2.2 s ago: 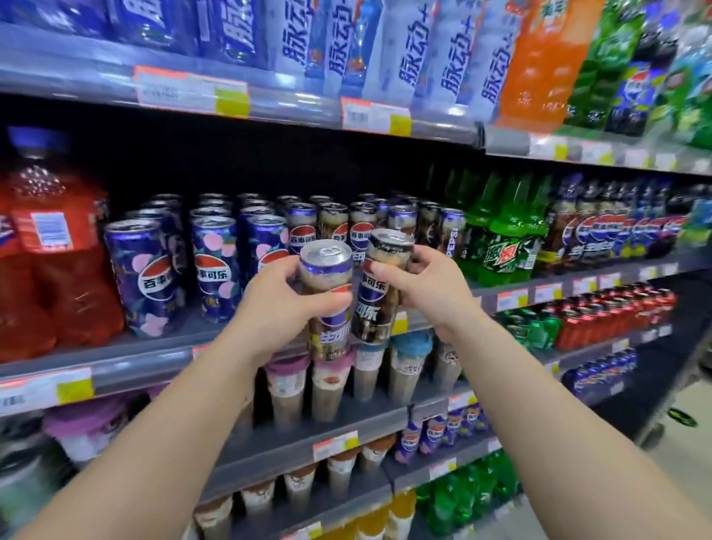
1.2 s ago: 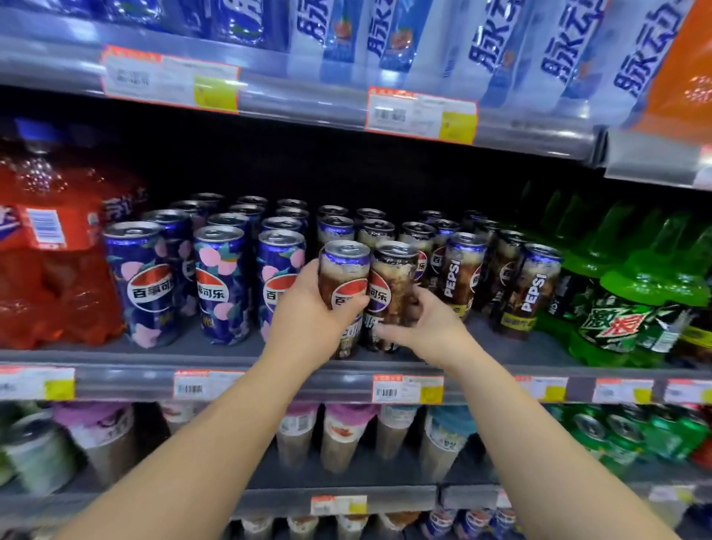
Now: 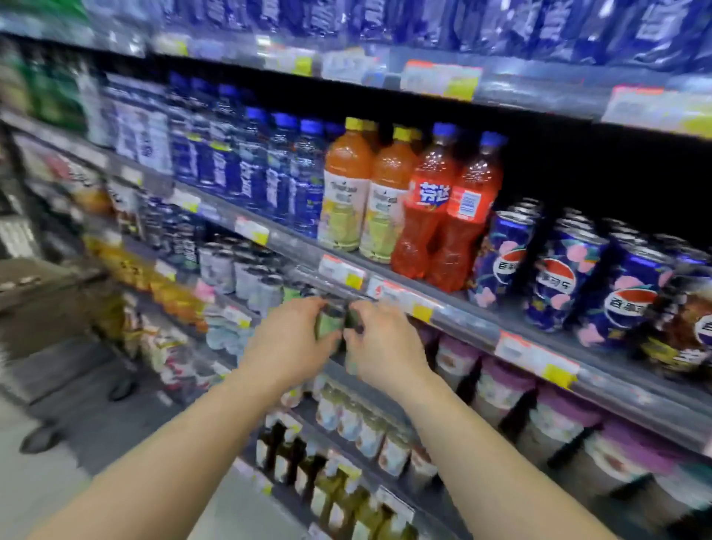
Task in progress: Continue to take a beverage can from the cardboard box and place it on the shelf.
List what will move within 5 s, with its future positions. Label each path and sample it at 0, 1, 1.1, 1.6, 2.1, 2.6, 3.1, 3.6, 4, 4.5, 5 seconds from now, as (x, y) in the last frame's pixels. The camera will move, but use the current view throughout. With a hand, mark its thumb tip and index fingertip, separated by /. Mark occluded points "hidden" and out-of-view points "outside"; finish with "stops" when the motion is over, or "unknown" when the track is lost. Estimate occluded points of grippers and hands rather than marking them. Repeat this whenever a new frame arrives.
left hand: (344, 327)/(331, 303) outside outside outside outside outside/(6, 261) outside/(8, 269) outside/(16, 262) outside outside outside
right hand: (345, 325)/(351, 303) outside outside outside outside outside/(8, 279) outside/(6, 295) outside/(5, 256) outside/(13, 277) outside/(2, 287) outside

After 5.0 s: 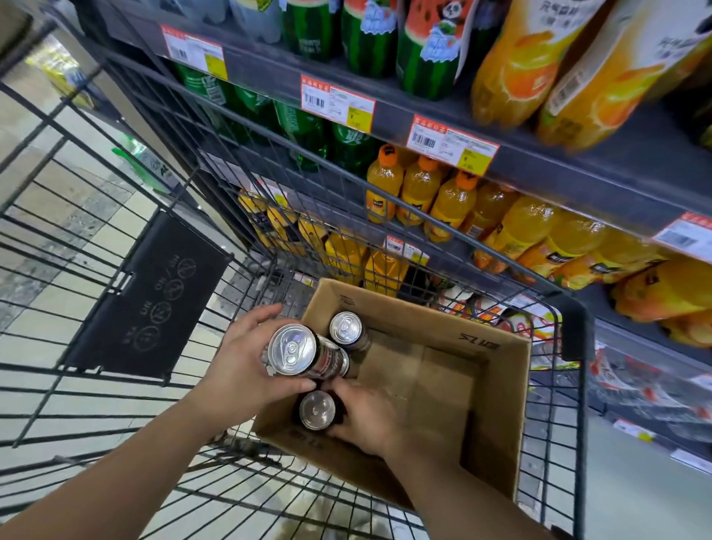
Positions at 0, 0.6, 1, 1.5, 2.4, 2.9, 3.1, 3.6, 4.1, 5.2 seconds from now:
black-rimmed brown Pepsi can: (303, 353) (307, 347) (351, 359) outside hidden hidden hidden hidden hidden hidden
black-rimmed brown Pepsi can: (319, 410) (334, 412) (424, 432) hidden hidden hidden hidden hidden hidden hidden
left hand: (312, 392)/(309, 329) (316, 382)/(303, 316) (363, 415)/(358, 326) unknown
right hand: (327, 429)/(324, 383) (333, 433)/(334, 382) (403, 464)/(423, 395) unknown

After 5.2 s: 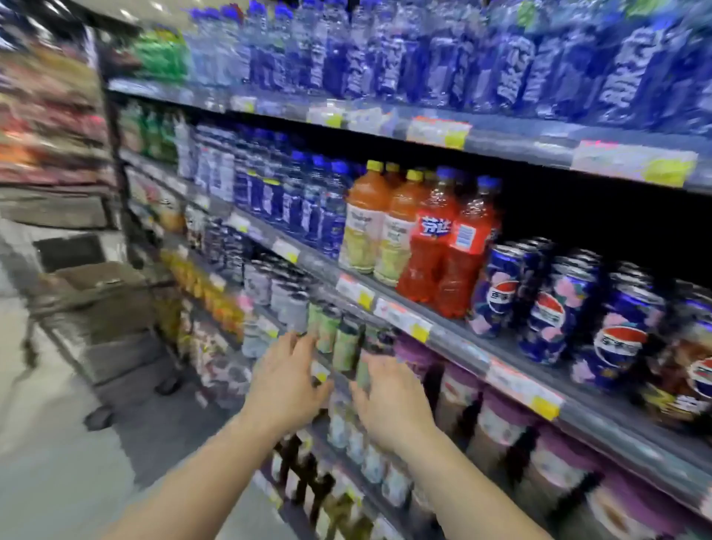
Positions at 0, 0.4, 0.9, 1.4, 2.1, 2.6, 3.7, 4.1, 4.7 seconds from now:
blue-rimmed brown Pepsi can: hidden hidden (104, 290) (104, 290) (104, 290) (104, 290) (93, 273) (87, 269) (97, 254)
blue-rimmed brown Pepsi can: hidden hidden (121, 289) (121, 289) (121, 289) (121, 289) (121, 289) (119, 288) (112, 270)
left hand: (339, 372)/(314, 323) (120, 342)/(97, 305) (17, 272)/outside outside (70, 227)/(70, 216) (94, 253)/(106, 246) (83, 266)/(101, 259) (76, 264)/(94, 254) (79, 246)/(100, 242)
right hand: (350, 376)/(363, 351) (121, 339)/(142, 300) (23, 271)/(36, 248) outside (89, 236)/(107, 230) (97, 265)/(113, 261) (89, 263)/(99, 252) (106, 286)/(125, 276) (96, 263)/(118, 261)

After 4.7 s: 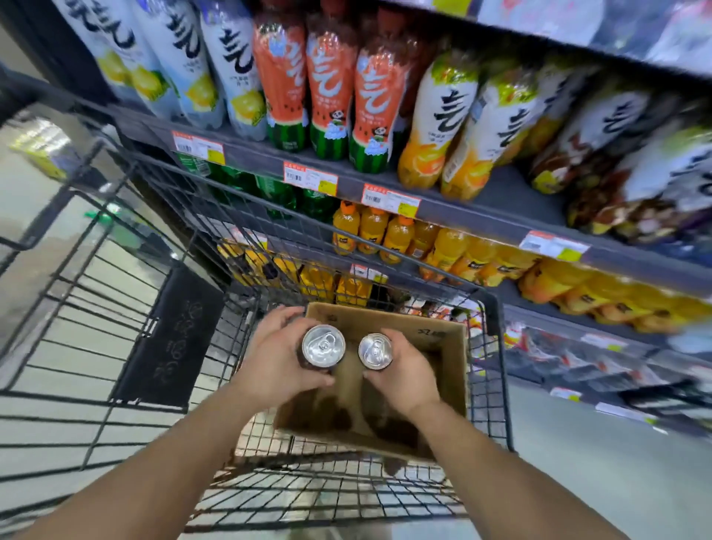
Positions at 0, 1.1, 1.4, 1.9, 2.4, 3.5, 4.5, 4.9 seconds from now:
blue-rimmed brown Pepsi can: (324, 349) outside outside outside outside outside outside outside
blue-rimmed brown Pepsi can: (376, 352) outside outside hidden hidden hidden hidden hidden
left hand: (337, 384)/(322, 325) outside outside unknown
right hand: (364, 374)/(379, 332) outside unknown

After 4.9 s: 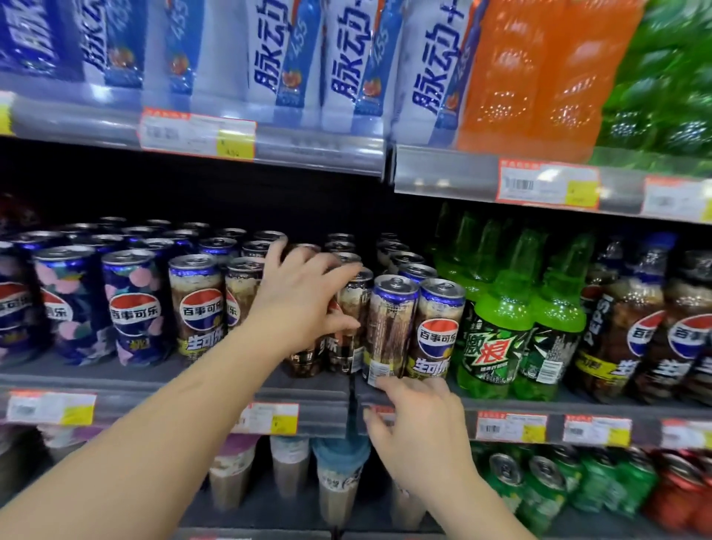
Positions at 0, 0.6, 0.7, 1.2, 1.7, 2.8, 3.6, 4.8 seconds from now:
black-rimmed brown Pepsi can: (304, 334) (294, 338) (291, 336) (289, 324) stops
black-rimmed brown Pepsi can: (350, 320) (350, 320) (350, 320) (350, 320) (336, 322) stops
blue-rimmed brown Pepsi can: (388, 331) (388, 331) (388, 331) (388, 331) (388, 331) (378, 322) (379, 318) (377, 323)
left hand: (362, 321)/(358, 260) (343, 306)/(346, 257) (345, 298)/(339, 252) (294, 323)/(290, 249) (284, 304)/(292, 254) (343, 303)/(354, 264) (404, 288)/(390, 265) (382, 289)/(378, 237)
right hand: (367, 419)/(374, 396) (348, 396)/(368, 348) (347, 400)/(367, 352) (360, 333)/(366, 311) (321, 293)/(323, 262) (373, 306)/(365, 259) (402, 260)/(409, 243) (414, 320)/(422, 256)

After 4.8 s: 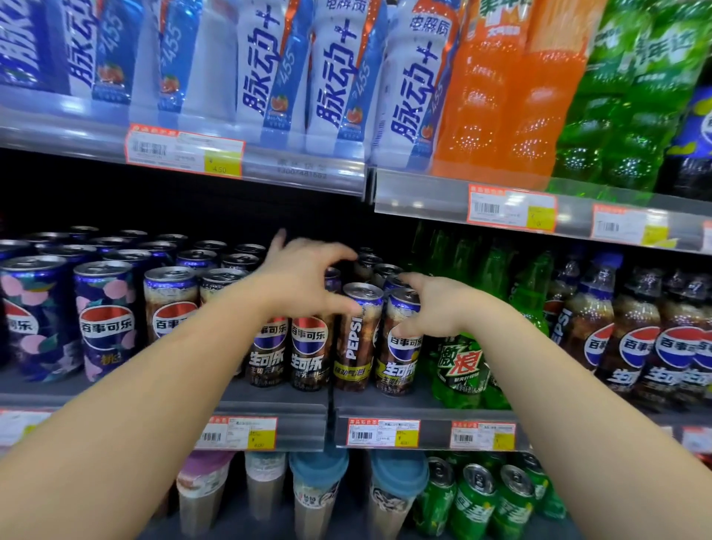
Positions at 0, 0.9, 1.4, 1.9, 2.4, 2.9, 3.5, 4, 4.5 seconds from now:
left hand: (361, 303)/(358, 253) (289, 303)/(286, 267) (302, 324)/(296, 272) (281, 286)/(273, 252) (285, 308)/(281, 260) (251, 322)/(256, 267) (253, 324)/(255, 272) (247, 316)/(240, 259) (229, 289)/(225, 245)
right hand: (392, 332)/(400, 271) (312, 278)/(305, 269) (354, 278)/(351, 274) (360, 271)/(346, 266) (386, 260)/(370, 255) (297, 270)/(292, 267) (299, 276)/(300, 272) (324, 277)/(323, 275) (289, 275)/(286, 262)

